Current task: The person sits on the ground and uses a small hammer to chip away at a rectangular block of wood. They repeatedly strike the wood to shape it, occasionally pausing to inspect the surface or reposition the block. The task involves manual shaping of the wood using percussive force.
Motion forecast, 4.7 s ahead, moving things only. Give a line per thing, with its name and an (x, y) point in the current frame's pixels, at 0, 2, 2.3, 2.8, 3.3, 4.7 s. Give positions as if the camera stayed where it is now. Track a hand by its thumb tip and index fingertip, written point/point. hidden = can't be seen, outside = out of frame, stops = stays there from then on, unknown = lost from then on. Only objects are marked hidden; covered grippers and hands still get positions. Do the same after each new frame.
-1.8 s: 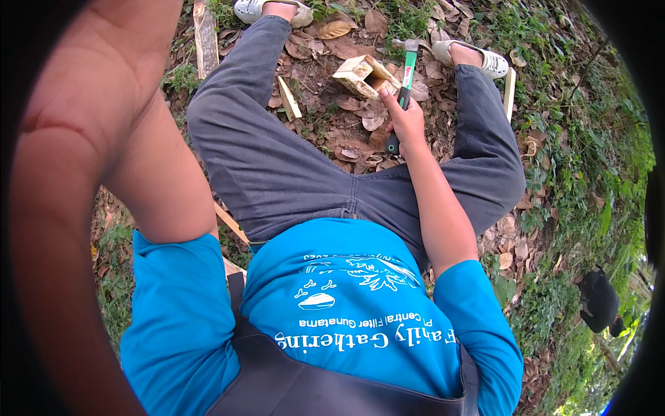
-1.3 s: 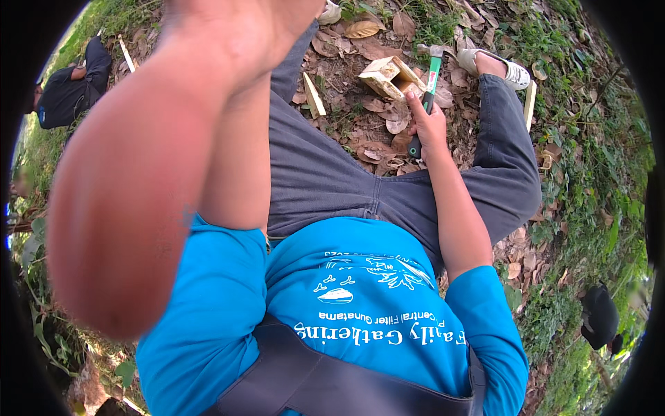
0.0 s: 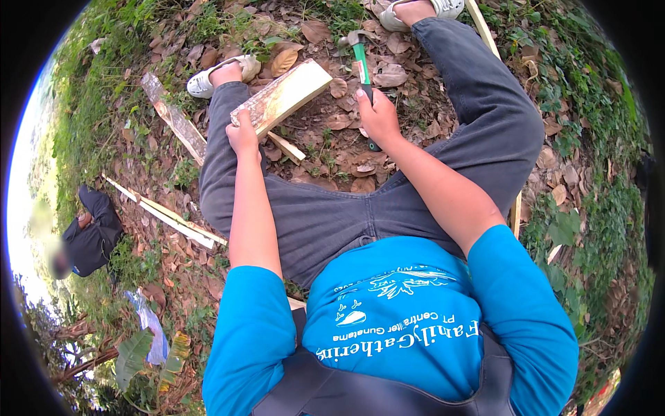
green-handled claw hammer: (366, 87) (388, 15) (362, 60) (398, 5) outside (351, 25)
right hand: (358, 93)/(362, 102) (377, 22)/(368, 32) (354, 74)/(359, 76) (375, 11)/(369, 15) outside/(348, 5) (334, 56)/(341, 59)

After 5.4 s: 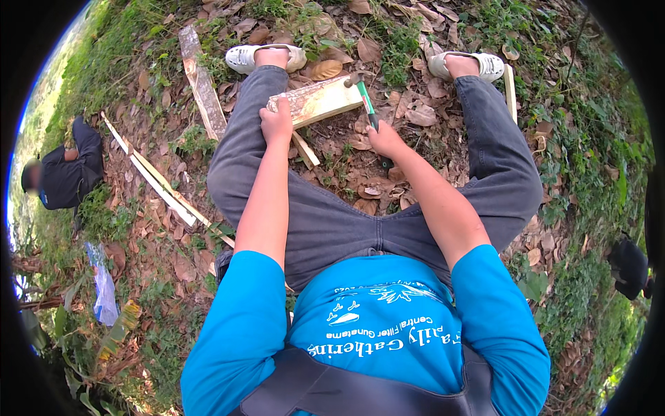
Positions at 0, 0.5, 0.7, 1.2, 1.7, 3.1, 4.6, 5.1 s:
green-handled claw hammer: (372, 116) (517, 54) (366, 118) (505, 69) (520, 38) (406, 124) (409, 135) (504, 307)
left hand: (283, 97)/(270, 110) (278, 103)/(264, 116) (282, 99)/(268, 111) (280, 102)/(266, 115) (283, 101)/(268, 112) (297, 100)/(266, 96) (294, 111)/(280, 106) (316, 88)/(297, 75)
right hand: (375, 113)/(379, 117) (492, 46)/(477, 43) (370, 112)/(375, 118) (482, 61)/(473, 58) (503, 44)/(491, 46) (401, 138)/(402, 149) (396, 143)/(400, 149) (507, 302)/(499, 297)

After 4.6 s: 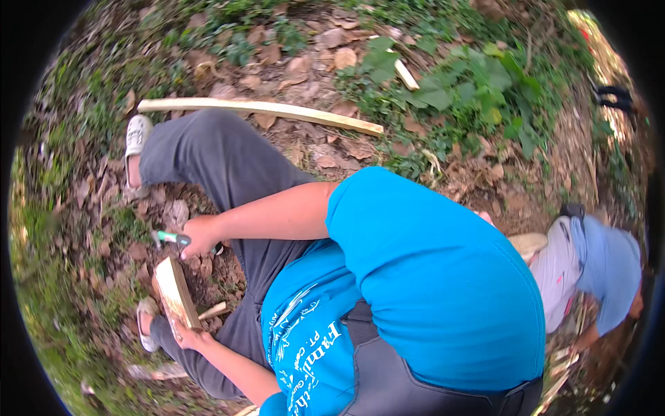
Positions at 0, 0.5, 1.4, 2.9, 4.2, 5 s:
green-handled claw hammer: (183, 240) (385, 139) (429, 279) (447, 247) (354, 134) (344, 85)
hollow rectangular wooden block: (176, 294) (169, 287) (163, 282) (171, 291) (197, 275) (189, 253)
long pale wooden slat: (262, 108) (262, 108) (262, 108) (262, 108) (262, 108) (271, 83)
left hand: (175, 315)/(173, 320) (157, 297)/(149, 305) (154, 292)/(141, 308) (163, 308)/(163, 324) (194, 303)/(197, 308) (211, 273)/(185, 277)
right hand: (187, 257)/(198, 245) (372, 141)/(369, 144) (418, 277)/(416, 283) (436, 256)/(434, 261) (345, 145)/(349, 130) (329, 101)/(339, 99)

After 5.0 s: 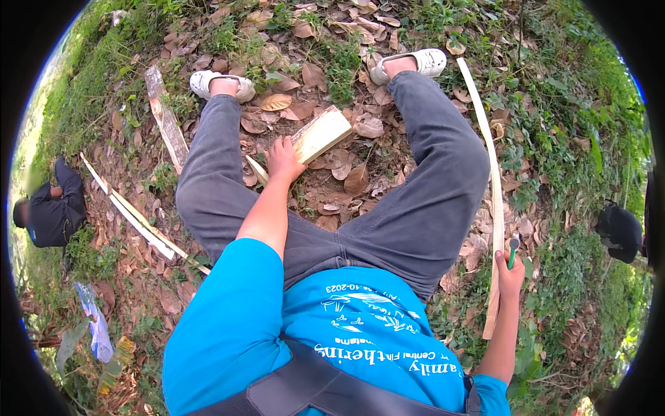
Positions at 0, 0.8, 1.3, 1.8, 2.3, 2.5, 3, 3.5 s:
green-handled claw hammer: (511, 260) (503, 178) (500, 185) (475, 272) (455, 261) (466, 246) (449, 245) hidden
hollow rectangular wooden block: (317, 137) (353, 133) (353, 133) (353, 133) (353, 133) (353, 133) (353, 133) (345, 128)
long pale wooden slat: (496, 192) (404, 54) (299, 72) (299, 78) (233, 80) (202, 100) (196, 119) (178, 160)
left hand: (303, 166)/(289, 136) (400, 108)/(456, 71) (330, 105)/(350, 99) (326, 83)/(347, 66) (312, 78)/(305, 56) (279, 95)/(275, 74) (225, 136)/(238, 104) (199, 154)/(203, 136)
right hand: (499, 252)/(499, 257) (475, 185)/(490, 177) (489, 187)/(481, 176) (487, 244)/(459, 254) (452, 239)/(433, 250) (477, 219)/(462, 219) (474, 213)/(480, 211) (329, 145)/(335, 106)

